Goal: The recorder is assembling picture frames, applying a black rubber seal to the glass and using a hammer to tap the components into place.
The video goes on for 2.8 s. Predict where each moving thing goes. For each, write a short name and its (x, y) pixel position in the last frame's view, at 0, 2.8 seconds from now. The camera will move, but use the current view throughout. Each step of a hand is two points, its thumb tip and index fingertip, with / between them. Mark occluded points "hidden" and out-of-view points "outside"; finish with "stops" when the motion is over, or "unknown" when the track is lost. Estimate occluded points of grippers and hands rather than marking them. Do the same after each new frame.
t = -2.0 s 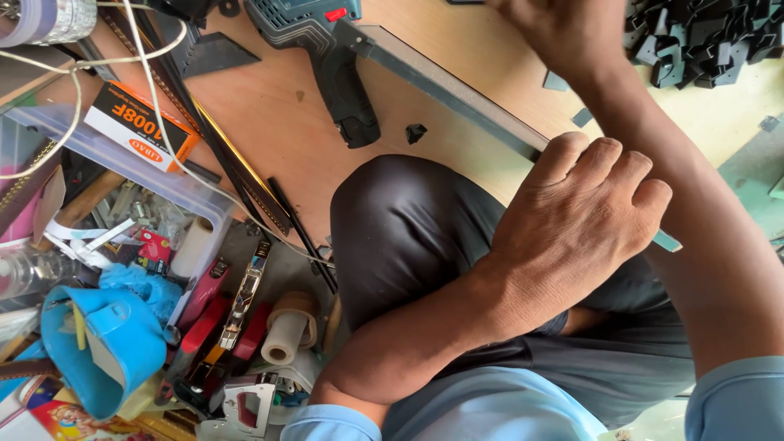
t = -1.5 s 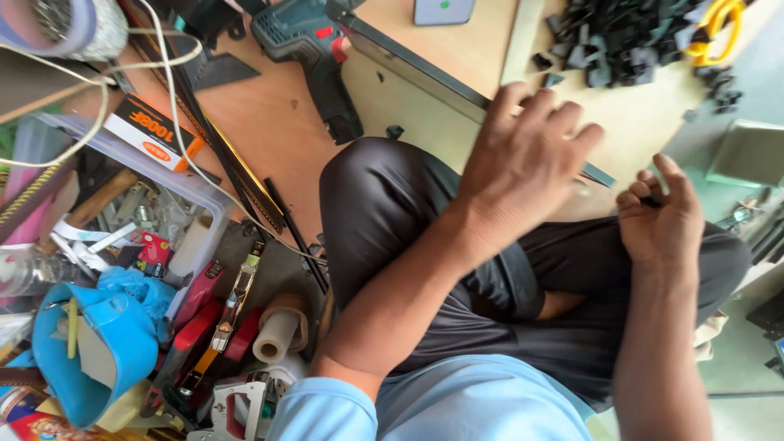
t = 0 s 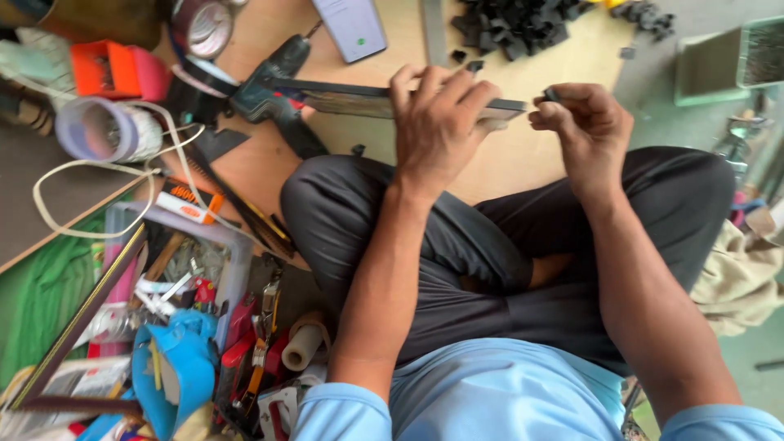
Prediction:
black plastic corner piece: (551, 94) (511, 101)
left hand: (506, 114)/(498, 92) (484, 111)/(505, 89)
right hand: (549, 104)/(556, 86) (702, 29)/(695, 36)

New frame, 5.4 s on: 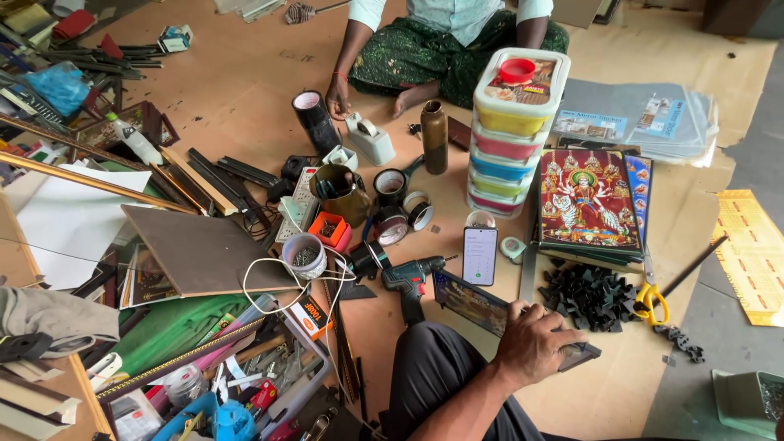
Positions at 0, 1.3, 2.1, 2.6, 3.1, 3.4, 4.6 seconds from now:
left hand: (567, 352)/(584, 339) (609, 367)/(585, 343) (584, 364)/(583, 345) (605, 374)/(577, 339) (611, 367)/(574, 344) (606, 368)/(592, 342) (618, 361)/(600, 339)

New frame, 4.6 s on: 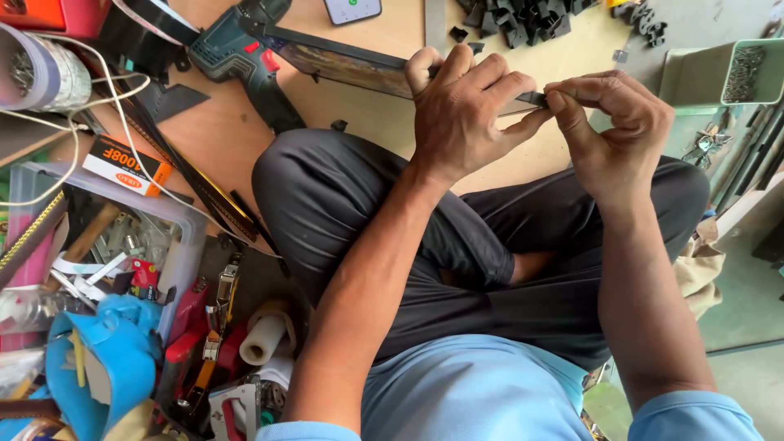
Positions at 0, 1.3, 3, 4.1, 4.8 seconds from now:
thin black-edged picture frame: (392, 74) (399, 80) (411, 99) (413, 75) (425, 89)
wooden-handled hammer: hidden hidden (672, 87) (649, 92) (689, 173)
black plastic corner piece: (537, 99) (543, 101) (543, 113) (552, 94) (564, 105)
left hand: (555, 110)/(530, 85) (552, 113)/(529, 88) (554, 129)/(524, 102) (561, 113)/(536, 90) (575, 120)/(544, 99)
right hand: (552, 94)/(555, 94) (724, 128)/(723, 132) (677, 120)/(679, 118) (650, 175)/(648, 149) (607, 175)/(592, 201)

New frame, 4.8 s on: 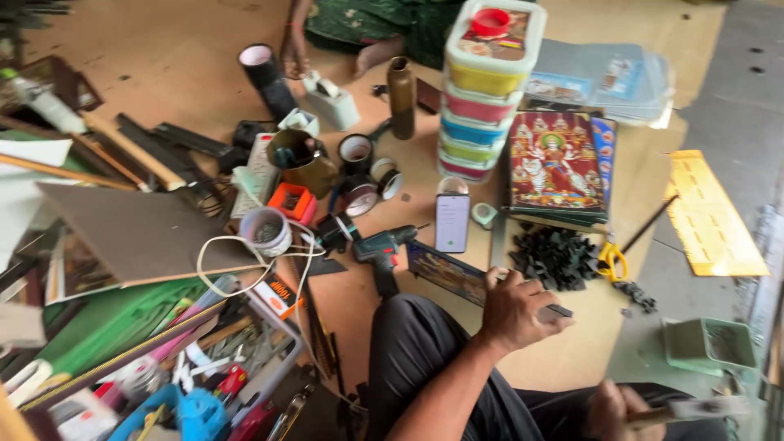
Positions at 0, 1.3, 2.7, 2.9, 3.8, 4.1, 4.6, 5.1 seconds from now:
thin black-edged picture frame: (478, 282) (469, 284) (488, 282) (549, 292) (577, 330) (582, 330) (581, 328) (584, 313)
wooden-handled hammer: (680, 412) (636, 351) (739, 440) (680, 404) stops
left hand: (572, 323)/(551, 306) (569, 329)/(553, 308) (570, 318)/(562, 305) (527, 288)/(512, 279) (542, 327)/(544, 313) (538, 324)/(547, 313) (541, 325)/(553, 311) (536, 307)/(538, 292)
right hand: (606, 384)/(597, 407) (656, 390)/(666, 378) outside outside (760, 382)/(757, 376) (758, 377)/(769, 380) (772, 387)/(769, 376) unknown

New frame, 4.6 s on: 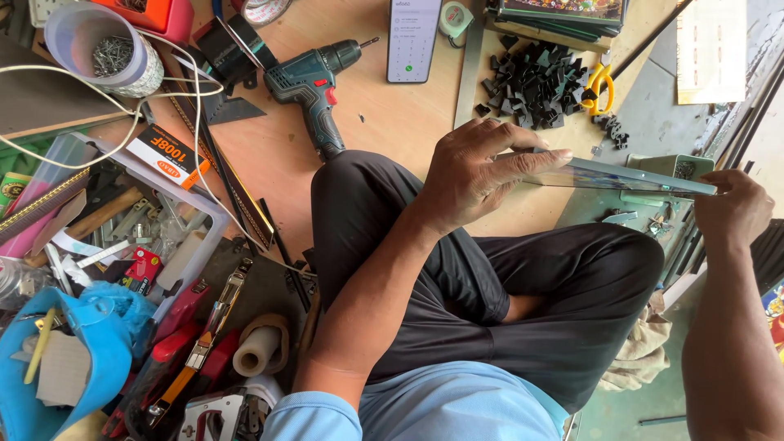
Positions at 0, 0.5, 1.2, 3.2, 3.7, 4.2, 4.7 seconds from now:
thin black-edged picture frame: (600, 175) (608, 155) (590, 157) (614, 178) (626, 171) (625, 172) (615, 159)
wooden-handled hammer: (622, 218) (622, 218) hidden hidden (697, 184) (624, 199) (686, 199)
black plastic corner piece: hidden hidden (548, 138) (523, 144) (531, 146) (536, 152) (543, 145)
left hand: (538, 171)/(569, 156) (537, 149)/(545, 127) (547, 146)/(553, 126) (543, 148)/(542, 147) (551, 146)/(550, 147) (553, 153)/(554, 150) (563, 149)/(563, 148)

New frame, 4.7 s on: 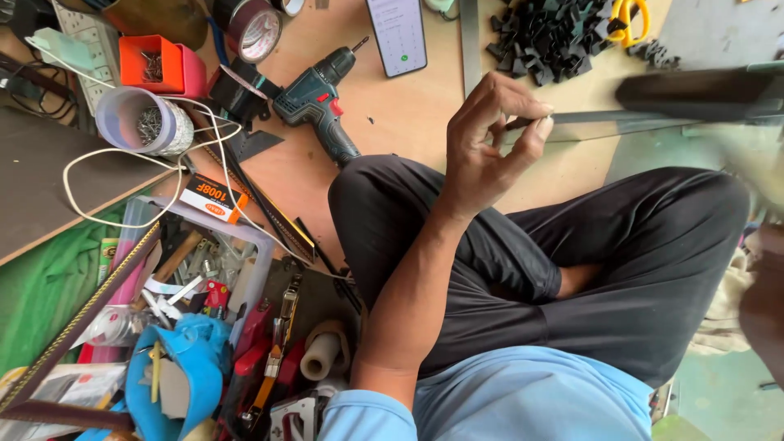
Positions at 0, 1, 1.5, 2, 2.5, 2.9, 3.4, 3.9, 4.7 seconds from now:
thin black-edged picture frame: (600, 123) (642, 124) (484, 132) (538, 112) (476, 93) (473, 103) (476, 113) (477, 103) (473, 104)
wooden-handled hammer: (747, 137) outside hidden hidden hidden hidden hidden hidden hidden
black plastic corner piece: (521, 123) (544, 110) hidden hidden hidden (388, 68) (396, 73) (403, 67) (396, 69)
black plastic corner piece: hidden hidden hidden hidden hidden (619, 83) (595, 130) (580, 125) (574, 125)
left hand: (543, 123)/(541, 122) (546, 121)/(539, 103) (385, 81)/(409, 86) (518, 93)/(547, 48) (604, 128)/(539, 91) (593, 132)/(548, 101) (585, 140)/(553, 108) (577, 150)/(596, 59) (586, 133)/(574, 95)
right hand: (743, 249)/(730, 223) outside/(779, 251) (724, 257)/(731, 254) (580, 87)/(589, 67) (569, 76)/(572, 70) (611, 98)/(621, 75) (597, 144)/(602, 111) (574, 149)/(574, 105) outside

